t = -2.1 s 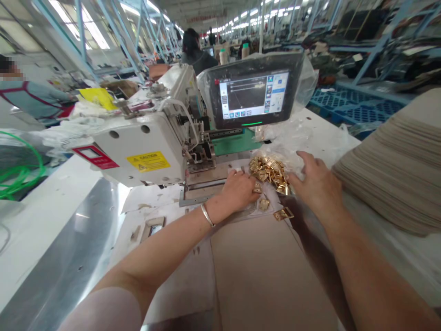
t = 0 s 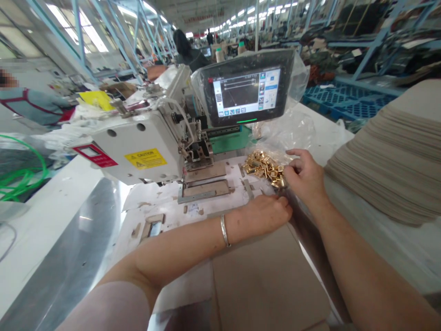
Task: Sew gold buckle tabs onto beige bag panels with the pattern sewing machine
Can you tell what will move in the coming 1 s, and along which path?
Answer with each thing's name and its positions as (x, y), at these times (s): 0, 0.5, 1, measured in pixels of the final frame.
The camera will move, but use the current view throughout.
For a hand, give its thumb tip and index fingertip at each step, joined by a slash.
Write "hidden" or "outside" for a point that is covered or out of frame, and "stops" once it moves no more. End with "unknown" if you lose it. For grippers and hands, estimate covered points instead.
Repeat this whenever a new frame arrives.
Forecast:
left hand: (281, 213)/(280, 215) (261, 174)/(264, 174) (248, 171)/(247, 171)

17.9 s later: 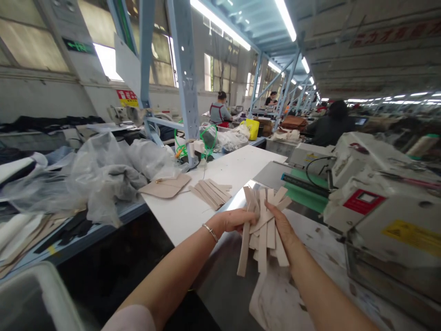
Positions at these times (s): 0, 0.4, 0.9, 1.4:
large bundle of beige strips: (264, 223) (280, 201) (277, 207) (262, 212)
left hand: (254, 224)/(257, 224) (267, 204)/(270, 199) (275, 211)/(272, 208) (281, 212)/(275, 212)
right hand: (263, 202)/(254, 204) (277, 187)/(278, 184) (266, 206)/(269, 199) (258, 218)/(262, 210)

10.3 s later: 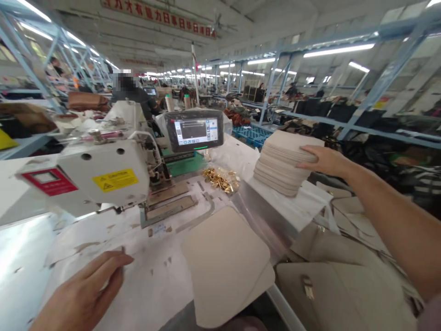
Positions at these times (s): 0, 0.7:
left hand: (119, 274)/(137, 253) (198, 238)/(211, 242)

